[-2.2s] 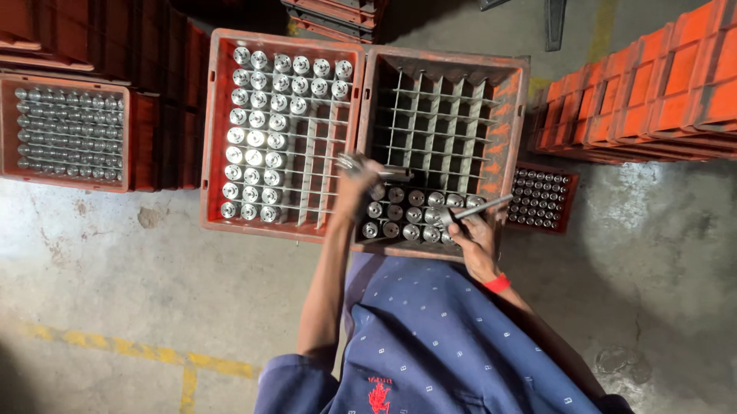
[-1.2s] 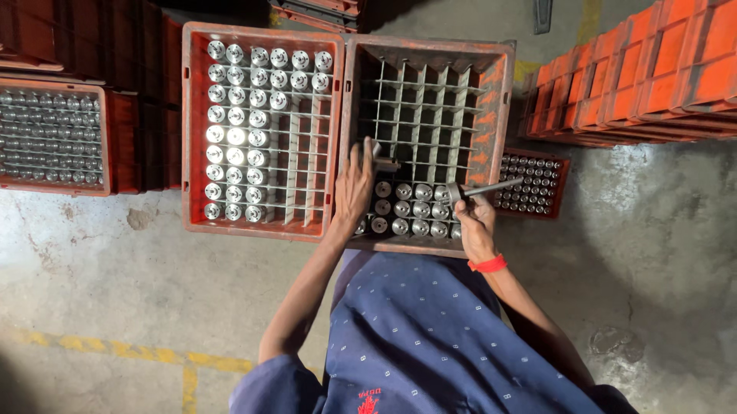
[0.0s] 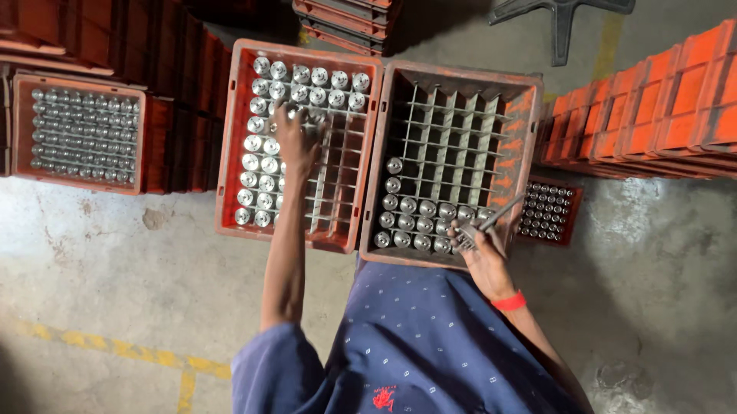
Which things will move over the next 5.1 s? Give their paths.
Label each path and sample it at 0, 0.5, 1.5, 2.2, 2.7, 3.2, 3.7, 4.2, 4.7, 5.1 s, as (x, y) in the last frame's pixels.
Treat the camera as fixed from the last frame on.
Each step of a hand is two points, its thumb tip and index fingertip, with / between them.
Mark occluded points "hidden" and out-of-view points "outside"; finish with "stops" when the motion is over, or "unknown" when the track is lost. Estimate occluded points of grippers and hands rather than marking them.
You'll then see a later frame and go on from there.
metal gauge with rod handle: (479, 229) (466, 213) (501, 213) (501, 229) (479, 231) (476, 233) (477, 231) (509, 234) (495, 240) (492, 252)
shiny steel cylinder: (314, 117) (416, 224) (408, 188) stops
shiny steel cylinder: (318, 97) (318, 97) (318, 97) (315, 97) (388, 186) (441, 244) (446, 246) (431, 189) stops
left hand: (327, 118)/(308, 105) (427, 234)/(421, 217) (393, 204)/(409, 179) (331, 96)/(310, 77) (407, 194)/(397, 200) (439, 257)/(440, 233) (451, 268)/(442, 247) (400, 203)/(418, 183) (350, 94)/(351, 80) (333, 103)/(329, 71)
right hand: (479, 236)/(473, 228) (454, 230)/(454, 210) (488, 222)/(493, 208) (490, 252)/(492, 221) (461, 212)/(454, 220) (464, 210)/(458, 207) (463, 215)/(457, 212) (516, 210)/(503, 205) (489, 222)/(476, 228) (492, 232)/(480, 235)

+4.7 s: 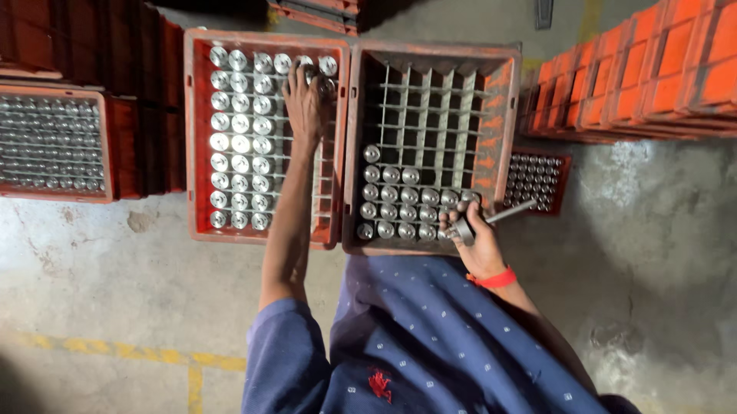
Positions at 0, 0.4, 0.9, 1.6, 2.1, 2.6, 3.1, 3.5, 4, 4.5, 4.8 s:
metal gauge with rod handle: (481, 222) (480, 234) (488, 243) (461, 215) (492, 205) (497, 229) (469, 255) (472, 242) (491, 236) (531, 213) (511, 233)
shiny steel cylinder: (327, 87) (327, 87) (313, 98) (422, 228) (425, 215) (431, 178) stops
shiny steel cylinder: (304, 87) (304, 87) (304, 87) (304, 87) (304, 87) (304, 87) (307, 90) (333, 152) (460, 252) (445, 198) (451, 183)
left hand: (321, 80)/(321, 65) (303, 92)/(293, 59) (329, 107)/(308, 86) (417, 244)/(415, 217) (431, 229)/(420, 202) (354, 168)/(359, 151) (325, 92)/(298, 74) (319, 164)/(335, 144) (461, 268)/(454, 245) (438, 213)/(428, 179) (419, 197)/(434, 176)
right hand: (475, 204)/(462, 211) (479, 214)/(467, 217) (479, 221)/(469, 224) (444, 195)/(442, 189) (476, 186)/(475, 178) (518, 205)/(502, 208) (465, 237)/(451, 244) (462, 226)/(453, 225) (470, 222)/(467, 214) (517, 195)/(515, 187) (506, 215)/(506, 206)

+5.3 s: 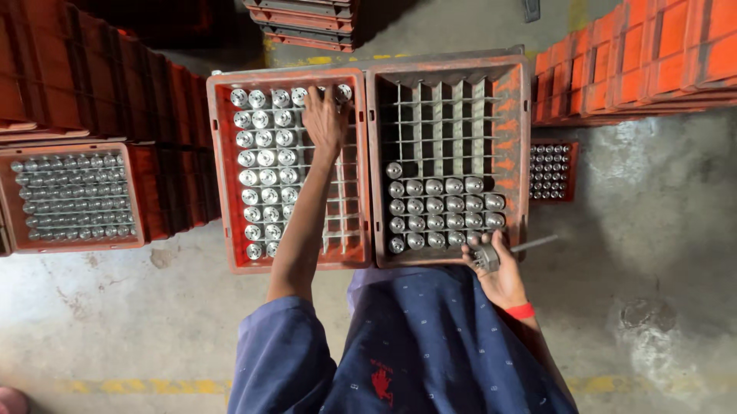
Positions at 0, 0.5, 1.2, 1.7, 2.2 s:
metal gauge with rod handle: (502, 252) (497, 235) (486, 215) (538, 213) (521, 243)
shiny steel cylinder: (342, 93) (359, 152) (459, 239) (480, 183) (492, 181)
left hand: (352, 101)/(331, 78) (384, 153)/(374, 154) (469, 254)/(456, 234) (463, 205)/(484, 179) (333, 106)/(306, 80)
right hand: (501, 234)/(488, 242) (483, 220)/(475, 218) (466, 205)/(463, 201) (524, 198)/(522, 189) (509, 225)/(508, 217)

